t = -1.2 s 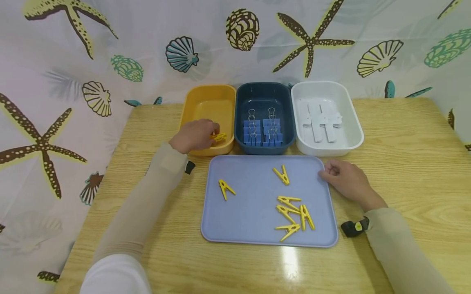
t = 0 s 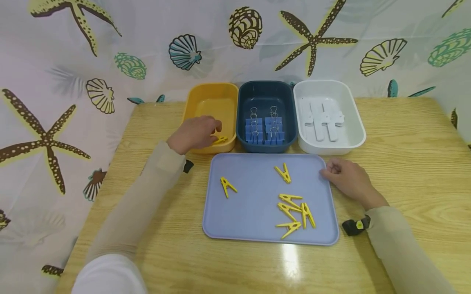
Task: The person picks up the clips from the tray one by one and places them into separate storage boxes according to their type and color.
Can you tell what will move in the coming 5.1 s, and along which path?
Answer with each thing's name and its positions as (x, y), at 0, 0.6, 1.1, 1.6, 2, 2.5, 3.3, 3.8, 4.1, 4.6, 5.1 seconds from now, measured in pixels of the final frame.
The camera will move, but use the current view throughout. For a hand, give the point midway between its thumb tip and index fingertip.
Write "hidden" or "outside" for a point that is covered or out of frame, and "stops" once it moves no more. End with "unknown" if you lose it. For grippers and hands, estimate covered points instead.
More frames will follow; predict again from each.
yellow clothespin: (227, 186) (227, 186) (227, 186) (227, 186) (227, 186) (227, 186) (227, 186) (227, 186) (228, 186) (227, 182) (225, 174)
left hand: (220, 137) (222, 141) (223, 146) (224, 152) (224, 158) (224, 167) (225, 180) (226, 184) (226, 184) (224, 181) (222, 175)

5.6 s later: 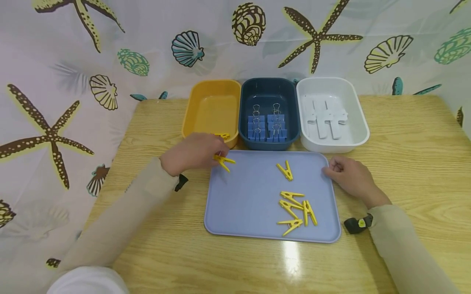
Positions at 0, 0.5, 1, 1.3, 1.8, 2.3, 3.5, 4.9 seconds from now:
yellow clothespin: (224, 162) (220, 151) (217, 139) (216, 135) (213, 128) (212, 122) (217, 120) (223, 121)
left hand: (222, 164) (219, 153) (217, 143) (216, 139) (211, 132) (210, 126) (216, 123) (222, 124)

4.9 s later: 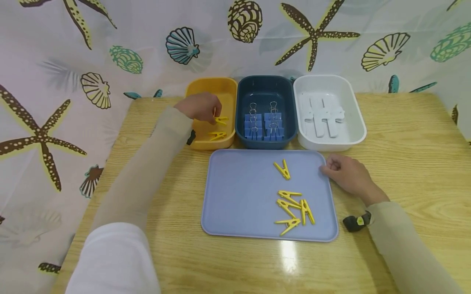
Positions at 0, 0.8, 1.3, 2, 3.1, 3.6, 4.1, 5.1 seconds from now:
left hand: (218, 123) (216, 123) (216, 124) (217, 127) (220, 138) (222, 140) (226, 144) (232, 152)

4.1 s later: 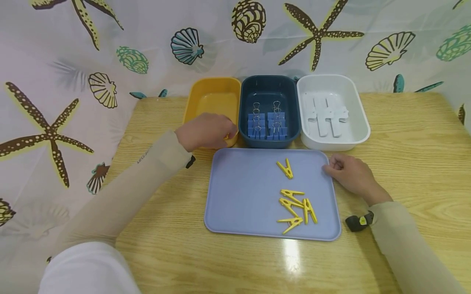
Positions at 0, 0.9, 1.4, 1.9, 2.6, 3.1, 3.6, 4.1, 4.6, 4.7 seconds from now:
left hand: (229, 143) (235, 151) (244, 155) (249, 158) (256, 161) (261, 164) (269, 167) (278, 167) (286, 167) (287, 168)

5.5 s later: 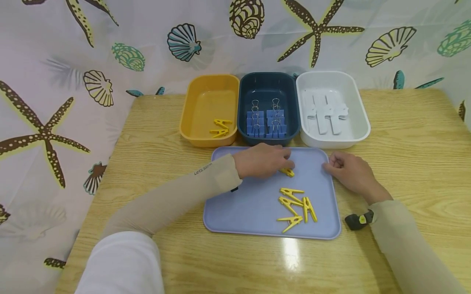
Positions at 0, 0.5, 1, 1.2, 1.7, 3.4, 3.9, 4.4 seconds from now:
yellow clothespin: (288, 171) (284, 173) (282, 173) (280, 173) (278, 173) (258, 163) (250, 156) (240, 145)
left hand: (284, 168) (283, 170) (280, 170) (279, 170) (276, 170) (255, 161) (248, 155) (238, 146)

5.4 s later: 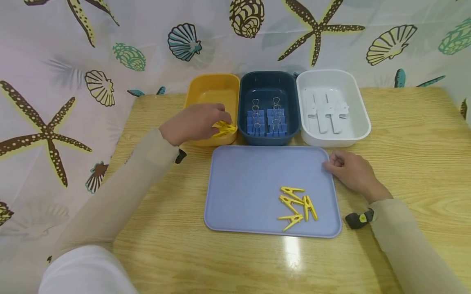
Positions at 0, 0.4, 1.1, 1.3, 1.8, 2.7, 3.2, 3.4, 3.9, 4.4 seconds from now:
yellow clothespin: (226, 128) (220, 124) (216, 123) (216, 124) (216, 124) (217, 125) hidden hidden hidden hidden
left hand: (226, 132) (222, 127) (218, 125) (217, 124) (216, 124) (219, 125) (224, 129) (226, 132) (235, 137) (245, 144)

